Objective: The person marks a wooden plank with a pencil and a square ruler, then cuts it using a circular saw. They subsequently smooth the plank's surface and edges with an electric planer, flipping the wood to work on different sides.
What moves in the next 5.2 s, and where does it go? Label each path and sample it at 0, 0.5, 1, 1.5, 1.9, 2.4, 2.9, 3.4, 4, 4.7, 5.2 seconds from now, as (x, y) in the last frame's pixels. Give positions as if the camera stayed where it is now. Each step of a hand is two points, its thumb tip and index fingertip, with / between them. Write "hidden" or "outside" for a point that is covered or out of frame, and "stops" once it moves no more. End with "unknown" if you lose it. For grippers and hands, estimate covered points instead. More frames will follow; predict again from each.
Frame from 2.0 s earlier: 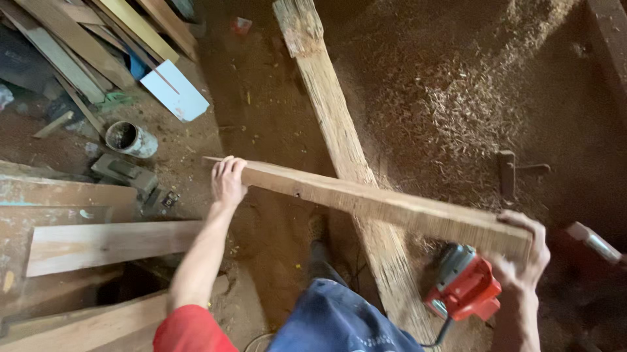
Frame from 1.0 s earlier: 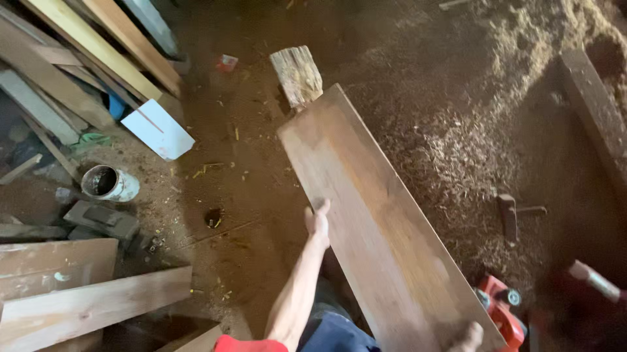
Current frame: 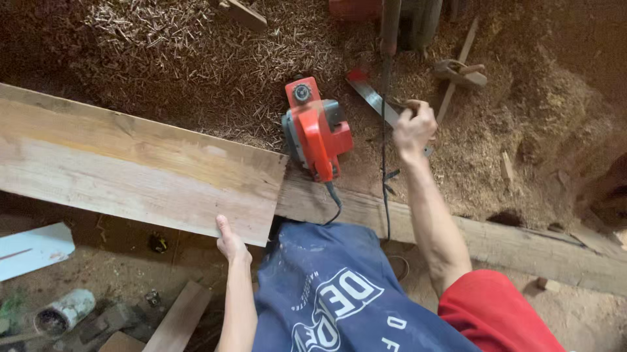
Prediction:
wide wooden plank: (127, 164) (144, 173) (164, 187) (192, 205) stops
metal square ruler with red handle: (382, 108) (386, 99) (405, 85) (469, 68) (312, 191) (267, 216) (253, 217) (253, 218) (271, 213) (268, 203) (271, 204)
black pencil: hidden hidden hidden hidden (342, 220) (311, 187) (280, 155) (265, 158) (278, 141) (279, 139) (274, 148)
left hand: (220, 216)/(228, 225) (246, 215)/(255, 224) (260, 221)/(264, 225) (252, 229)/(245, 237) (248, 208)/(224, 199) (231, 232)/(245, 236) (239, 258)/(247, 261) (245, 255)/(252, 259) (261, 259)/(261, 261) (264, 236)/(254, 232) (262, 230)/(259, 228)
right hand: (410, 105)/(409, 101) (392, 121)/(399, 101) (428, 101)/(432, 98) (448, 107)/(453, 98) (344, 211)/(332, 209) (303, 186)/(299, 182) (291, 166)/(288, 161) (269, 171)/(270, 166) (275, 158)/(281, 156) (276, 161)/(290, 155) (270, 169)/(288, 161)

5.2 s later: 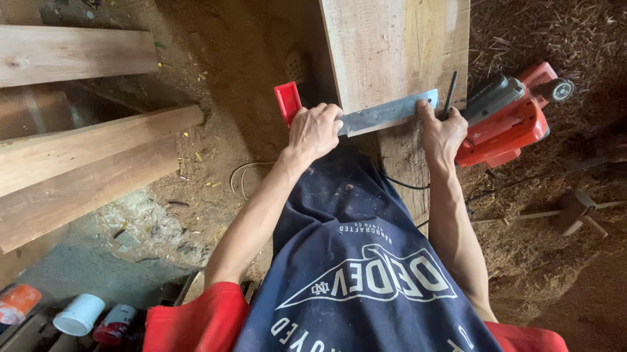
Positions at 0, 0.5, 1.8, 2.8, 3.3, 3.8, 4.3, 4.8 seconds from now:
metal square ruler with red handle: (370, 117) (380, 101) (365, 115) stops
black pencil: (450, 95) (459, 116) (443, 127) (460, 134) (458, 131) (464, 123) (455, 123) (451, 123)
right hand: (422, 100)/(431, 115) (482, 109)/(448, 124) (464, 117)/(444, 120) (447, 113)/(444, 111) (436, 110)/(440, 105) (442, 105)/(447, 101) (437, 107)/(441, 102) (435, 106)/(437, 102)

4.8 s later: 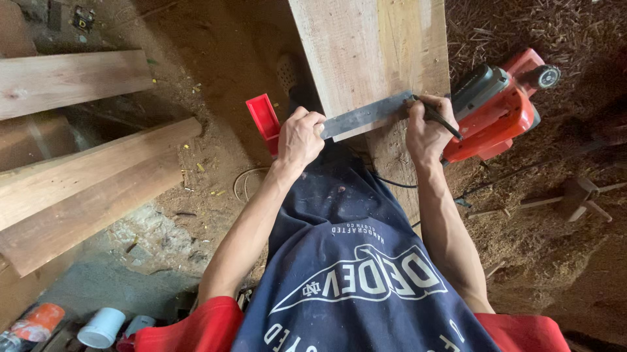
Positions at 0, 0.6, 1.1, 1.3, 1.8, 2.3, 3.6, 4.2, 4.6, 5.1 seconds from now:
metal square ruler with red handle: (349, 120) (348, 124) (348, 124) (347, 125) (338, 93) outside outside outside outside outside
black pencil: (438, 116) (432, 123) (433, 124) (435, 125) (461, 151) (441, 55) outside outside outside outside
left hand: (320, 126)/(322, 122) (320, 128)/(322, 125) (319, 129)/(321, 126) (320, 128)/(323, 125) (309, 101)/(311, 97) outside outside outside outside outside
right hand: (421, 101)/(422, 97) (418, 105)/(419, 104) (418, 105)/(419, 104) (420, 105)/(421, 104) (438, 127)/(440, 127) (418, 39)/(422, 40) outside outside outside outside

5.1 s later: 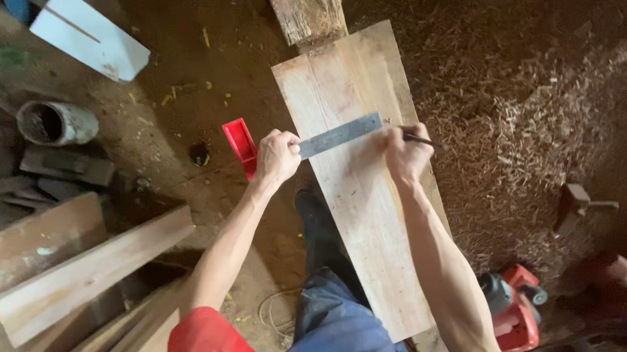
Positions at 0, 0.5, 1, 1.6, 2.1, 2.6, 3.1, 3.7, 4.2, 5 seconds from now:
metal square ruler with red handle: (321, 143) (332, 197) (362, 238) (438, 311) (467, 316) (500, 297) stops
black pencil: (417, 139) (501, 310) (484, 338) outside (442, 322) (505, 213) (570, 135) (527, 213) (486, 288) outside
red and grey electric planer: (511, 308) (511, 308) (509, 275) outside outside stops
long thin wooden strip: hidden hidden hidden (610, 250) (610, 250) (610, 250) (568, 112) (555, 174) (411, 178) (434, 246)
left hand: (296, 148)/(297, 147) (304, 196)/(305, 190) (329, 233)/(328, 222) (421, 287)/(424, 283) (458, 296)/(459, 290) (390, 205)/(387, 190) (400, 206)/(396, 194) (451, 222)/(442, 212) (443, 239)/(427, 236) (412, 219)/(440, 209)
right hand: (399, 128)/(401, 130) (495, 287)/(515, 306) (485, 264)/(489, 253) (468, 342)/(466, 342) (444, 308)/(460, 300) (519, 202)/(526, 200) (586, 135)/(592, 140) (623, 205)/(578, 203) (476, 277)/(450, 265) (489, 348)/(452, 320)

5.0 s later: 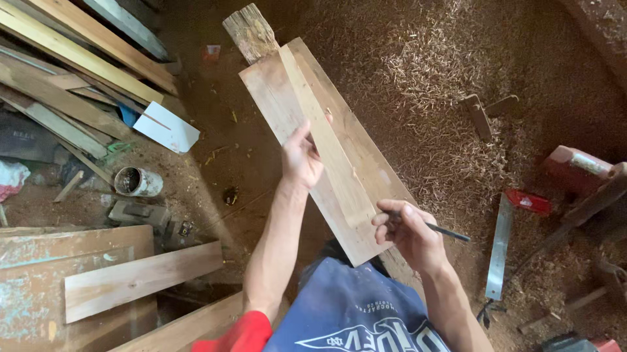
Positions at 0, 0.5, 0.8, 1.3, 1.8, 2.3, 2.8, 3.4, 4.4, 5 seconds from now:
black pencil: (431, 227) (430, 241) (431, 244) (432, 251) (412, 276) (406, 288) (407, 296) (411, 305) (411, 316) (409, 314)
long thin wooden strip: (324, 135) (317, 131) (323, 125) (333, 148) (324, 149) (335, 156) (331, 155) (329, 161) stops
left hand: (308, 125)/(325, 119) (292, 116)/(311, 108) (297, 113)/(315, 105) (331, 151)/(333, 148) (357, 198)/(343, 192) (337, 154)/(310, 129) (337, 156)/(313, 130) (345, 159)/(320, 136) (346, 167)/(323, 139) (343, 164)/(320, 137)
right hand: (409, 212)/(383, 207) (408, 228)/(395, 225) (407, 231)/(398, 227) (410, 230)/(396, 231) (402, 255)/(402, 257) (402, 262)/(406, 262) (403, 269)/(409, 268) (406, 276)/(411, 277) (404, 283)/(409, 284) (401, 281)/(408, 283)

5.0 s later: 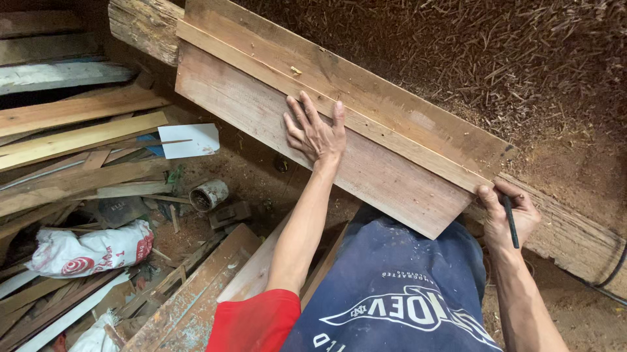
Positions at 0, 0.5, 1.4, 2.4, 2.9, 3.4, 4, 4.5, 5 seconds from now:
black pencil: (510, 222) (500, 217) (507, 220) (525, 231) (526, 235) (531, 234) (425, 120) (374, 107) (534, 191)
long thin wooden strip: (328, 106) (315, 103) (323, 101) (338, 111) (340, 117) (340, 114) (334, 105) (330, 102) (333, 108)
left hand: (339, 106)/(299, 93) (327, 101)/(289, 91) (330, 103)/(292, 89) (345, 110)/(307, 98) (354, 117)/(314, 98) (356, 116)/(320, 96) (375, 122)/(322, 95) (377, 128)/(327, 98) (382, 127)/(322, 100)
right hand: (483, 189)/(495, 186) (476, 184)/(486, 181) (480, 185)/(489, 181) (496, 196)/(506, 194) (496, 201)/(505, 201) (500, 199)/(509, 200) (396, 116)/(392, 111) (363, 110)/(357, 103) (516, 189)/(512, 180)

